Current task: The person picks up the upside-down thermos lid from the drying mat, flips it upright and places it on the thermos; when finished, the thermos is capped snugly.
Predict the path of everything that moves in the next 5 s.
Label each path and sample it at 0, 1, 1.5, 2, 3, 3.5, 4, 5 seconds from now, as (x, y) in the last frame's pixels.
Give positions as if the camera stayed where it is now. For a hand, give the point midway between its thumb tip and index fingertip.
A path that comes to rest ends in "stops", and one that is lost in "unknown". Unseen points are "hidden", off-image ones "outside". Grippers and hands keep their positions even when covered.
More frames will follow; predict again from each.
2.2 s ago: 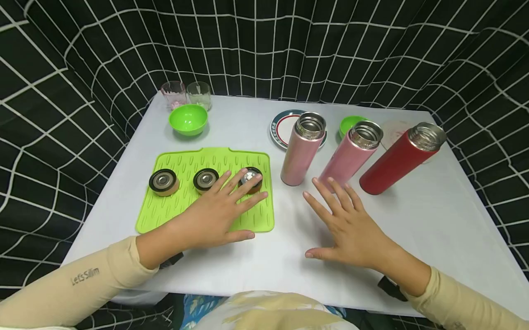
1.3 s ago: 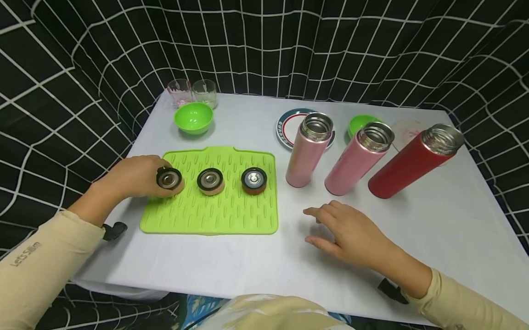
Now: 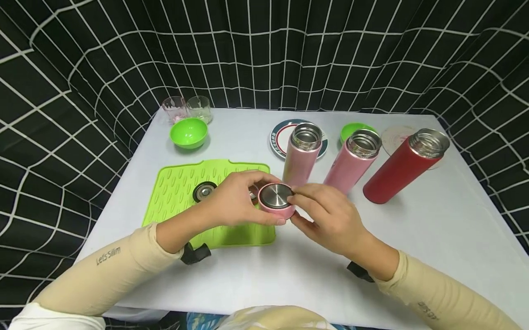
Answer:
pink thermos lid: (276, 200) (309, 127) (307, 130) stops
left hand: (289, 200) (320, 129) (317, 131) (317, 132) (315, 130) (311, 130) (312, 129) (318, 135)
right hand: (296, 201) (300, 158) stops

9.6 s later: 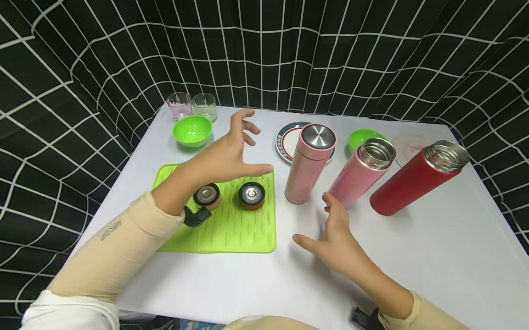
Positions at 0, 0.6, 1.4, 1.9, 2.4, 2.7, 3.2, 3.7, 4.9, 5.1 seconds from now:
pink thermos lid: (207, 196) (209, 195) (281, 239) (301, 220) (300, 217) (295, 201) (319, 181) (347, 194) (344, 195) (343, 195)
pink thermos bottle: (361, 173) (361, 173) (361, 173) (361, 173) (361, 173) (361, 175) (337, 213) (321, 227) stops
left hand: (269, 142) (214, 199) (286, 241) (304, 221) (305, 222) (300, 207) (320, 190) (350, 199) stops
right hand: (315, 214) (316, 221) (281, 240) (304, 221) (346, 204) (359, 181) (325, 221) (313, 230) stops

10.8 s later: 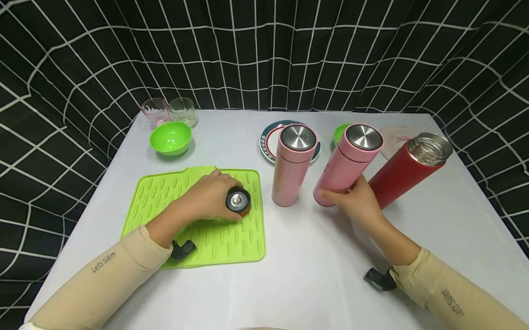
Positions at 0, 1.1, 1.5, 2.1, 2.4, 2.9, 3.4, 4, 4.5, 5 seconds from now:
red thermos lid: (238, 201) (278, 244) (280, 232) (276, 223) (267, 218) (265, 209) (325, 208) stops
red thermos bottle: (407, 171) (407, 171) (407, 171) (407, 171) (407, 171) (384, 201) (309, 233) stops
left hand: (246, 204) (287, 248) (291, 240) (288, 224) (277, 220) (280, 215) (339, 215) (331, 210) (330, 206) (324, 204)
right hand: (333, 179) (288, 242) (295, 235) (362, 210) (431, 170) (364, 210) (302, 242) (300, 244) stops

